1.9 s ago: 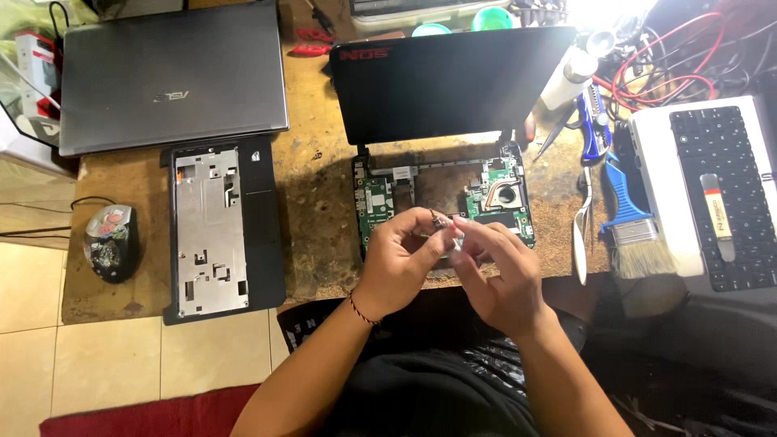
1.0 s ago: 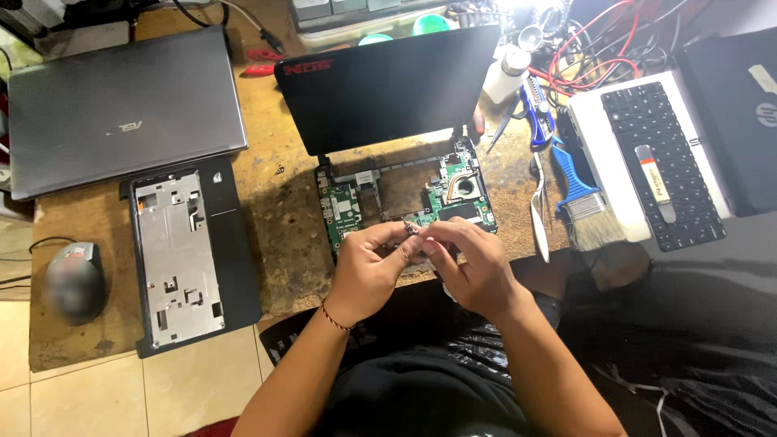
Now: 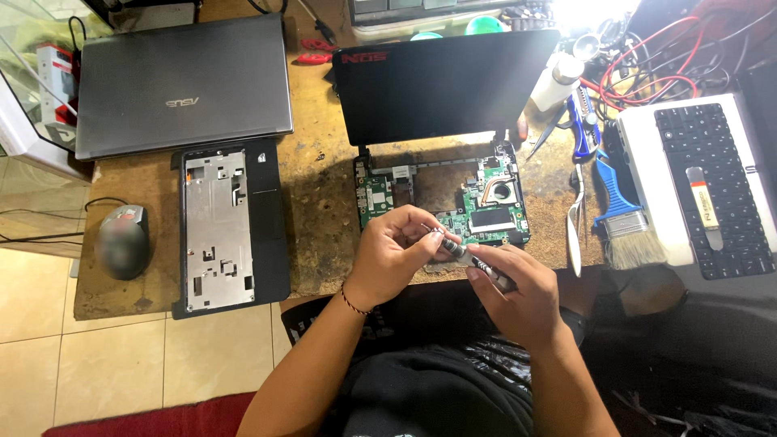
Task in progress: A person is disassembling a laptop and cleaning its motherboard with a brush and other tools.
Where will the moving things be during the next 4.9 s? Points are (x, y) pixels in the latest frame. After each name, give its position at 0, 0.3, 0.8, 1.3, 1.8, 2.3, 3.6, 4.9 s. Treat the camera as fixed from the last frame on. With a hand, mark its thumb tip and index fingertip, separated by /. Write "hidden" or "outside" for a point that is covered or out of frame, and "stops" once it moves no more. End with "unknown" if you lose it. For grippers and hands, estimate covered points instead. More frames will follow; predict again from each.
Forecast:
black and silver precision screwdriver: (475, 260) (474, 248) (445, 219) (429, 208) (403, 202) (393, 195) (400, 196) (392, 196)
left hand: (441, 235)/(443, 231) (414, 227)/(419, 218) (372, 246)/(366, 228) (378, 246)/(378, 229) (381, 249)/(376, 229) (382, 250)/(377, 229) (359, 236)/(363, 216) (320, 228)/(317, 235)
right hand: (467, 266)/(467, 248) (484, 257)/(488, 242) (450, 223)/(461, 211) (432, 210)/(439, 201) (394, 210)/(423, 200) (396, 202)/(392, 185) (395, 198)/(410, 192) (387, 196)/(396, 189)

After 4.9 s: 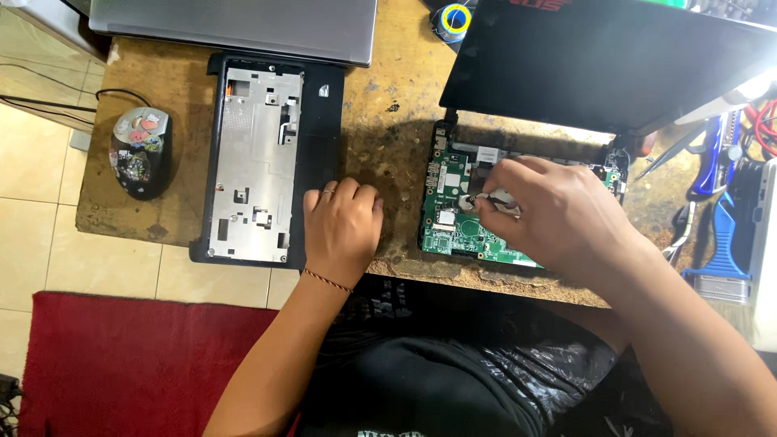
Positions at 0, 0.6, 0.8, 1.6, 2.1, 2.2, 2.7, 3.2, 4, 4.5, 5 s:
black and silver precision screwdriver: (488, 202) hidden hidden hidden (481, 211) (483, 212) (533, 207) (485, 205) (551, 156) (568, 241) (643, 244)
small wireless card with white label: (446, 217) (446, 217) (446, 217) (446, 217) (446, 217) (446, 217) (446, 217) (446, 217) (491, 179) (478, 250) (512, 304)
left hand: (375, 201)/(370, 207) (378, 202)/(373, 202) (401, 219)/(397, 203) (428, 247)/(427, 227) (425, 226)/(421, 211) (425, 225)/(421, 206) (400, 218)/(401, 211) (368, 204)/(365, 207) (444, 266)/(438, 261) (476, 263)/(475, 254) (520, 313)/(517, 314)
right hand: (483, 202)/(495, 194) (456, 207)/(493, 206) (488, 215)/(470, 217) (470, 220)/(460, 190) (471, 221)/(479, 195) (475, 214)/(495, 206) (528, 204)/(537, 192) (474, 224)/(476, 202) (505, 185)/(503, 178) (554, 262)/(555, 250) (636, 250)/(641, 247)

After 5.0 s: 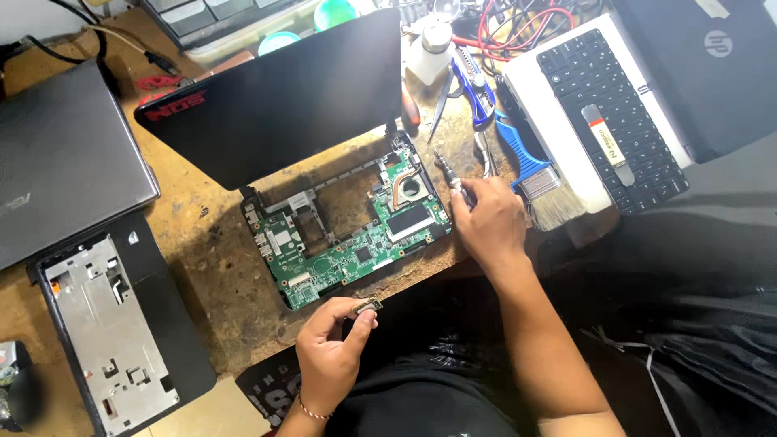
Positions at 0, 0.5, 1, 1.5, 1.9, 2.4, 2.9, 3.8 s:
small wireless card with white label: (367, 306) (380, 306) (366, 307) (369, 306) (367, 308) (357, 308) (321, 293) (324, 298)
white toothbrush: (486, 160) (492, 183) (496, 179) (602, 224) (595, 196) (531, 179) (389, 270) (365, 288)
paintbrush with blue handle: (534, 174) (534, 174) (534, 174) (534, 174) (512, 155) (481, 149) stops
left hand: (369, 312)/(370, 313) (381, 310)/(382, 309) (365, 311)/(371, 318) (367, 311)/(373, 307) (368, 311)/(375, 310) (357, 309)/(363, 305) (325, 292)/(331, 298) (325, 301)/(330, 309)
right hand: (456, 193)/(464, 186) (490, 202)/(496, 197) (510, 203)/(513, 194) (555, 223)/(581, 243) (536, 192)/(551, 224) (511, 189)/(522, 207) (416, 290)/(407, 270) (396, 295)/(377, 282)

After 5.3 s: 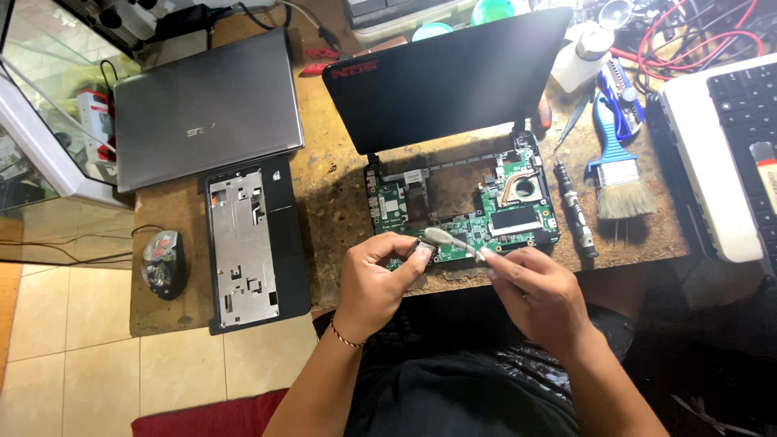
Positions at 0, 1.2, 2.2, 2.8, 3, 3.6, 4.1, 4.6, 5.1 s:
small wireless card with white label: (424, 249) (433, 232) (431, 243) (395, 221) (404, 223) (414, 225) (405, 220) (389, 217) (360, 201)
white toothbrush: (477, 252) (531, 246) (475, 235) (446, 241) (452, 242) (460, 242) (456, 244) (488, 225) (478, 230)
left hand: (429, 254)/(427, 256) (429, 248)/(429, 232) (428, 251)/(425, 231) (403, 230)/(394, 217) (412, 232)/(403, 219) (416, 231)/(407, 218) (418, 235)/(410, 219) (393, 220)/(381, 214) (360, 205)/(346, 214)
right hand: (490, 271)/(479, 259) (497, 271)/(491, 261) (446, 266)/(451, 240) (453, 257)/(440, 235) (459, 256)/(445, 236) (467, 258)/(453, 239) (467, 259)/(453, 241) (493, 250)/(482, 224) (487, 259)/(478, 235)

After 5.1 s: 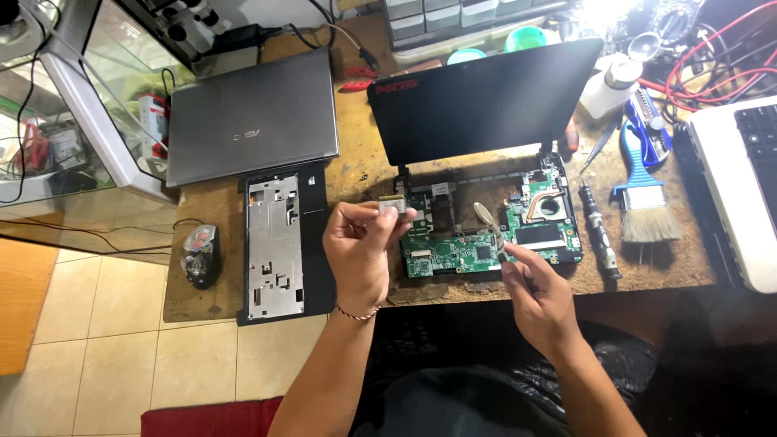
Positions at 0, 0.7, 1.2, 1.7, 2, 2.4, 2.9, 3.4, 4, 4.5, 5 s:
small wireless card with white label: (392, 205) (441, 207) (441, 217) (445, 209) (447, 216) (447, 215) (446, 215) (446, 211) (425, 200) (479, 241) (456, 213)
white toothbrush: (501, 243) (489, 234) (489, 246) (496, 240) (490, 253) (495, 246) (486, 249) (496, 237) (506, 229) (519, 223) (506, 222)
left hand: (393, 209)/(378, 217) (442, 211)/(433, 207) (441, 218)/(437, 213) (446, 218)/(435, 205) (450, 222)/(438, 208) (447, 222)/(435, 209) (451, 219)/(439, 206) (447, 216)/(435, 204) (431, 208)/(421, 187) (475, 251)/(471, 260) (458, 221)/(456, 220)
right hand: (509, 271)/(502, 247) (498, 251)/(491, 224) (504, 256)/(497, 233) (507, 253)/(494, 231) (504, 258)/(491, 234) (504, 254)/(496, 231) (502, 258)/(491, 235) (506, 254)/(494, 230) (517, 250)/(507, 227) (499, 246)/(486, 242) (501, 240)/(492, 217)

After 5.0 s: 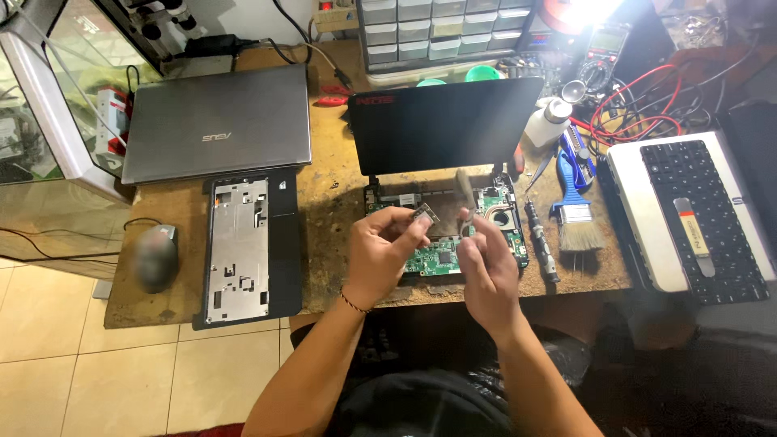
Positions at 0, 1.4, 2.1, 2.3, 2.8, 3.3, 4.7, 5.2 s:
small wireless card with white label: (426, 215) (423, 226) (381, 227) (377, 240) (390, 244) (398, 248) (388, 248) (387, 251)
white toothbrush: (471, 220) (457, 243) (598, 219) (620, 228) (607, 219) (593, 236) stops
left hand: (428, 222)/(426, 222) (423, 228)/(424, 224) (386, 231)/(380, 225) (381, 242)/(373, 234) (394, 249)/(386, 240) (403, 253)/(397, 246) (383, 285)/(380, 242) (385, 286)/(380, 238)
right hand: (465, 242)/(457, 222) (462, 259)/(452, 235) (604, 236)/(603, 229) (619, 240)/(626, 230) (615, 250)/(601, 243) (429, 257)/(422, 236) (398, 249)/(394, 239) (394, 260)/(392, 243)

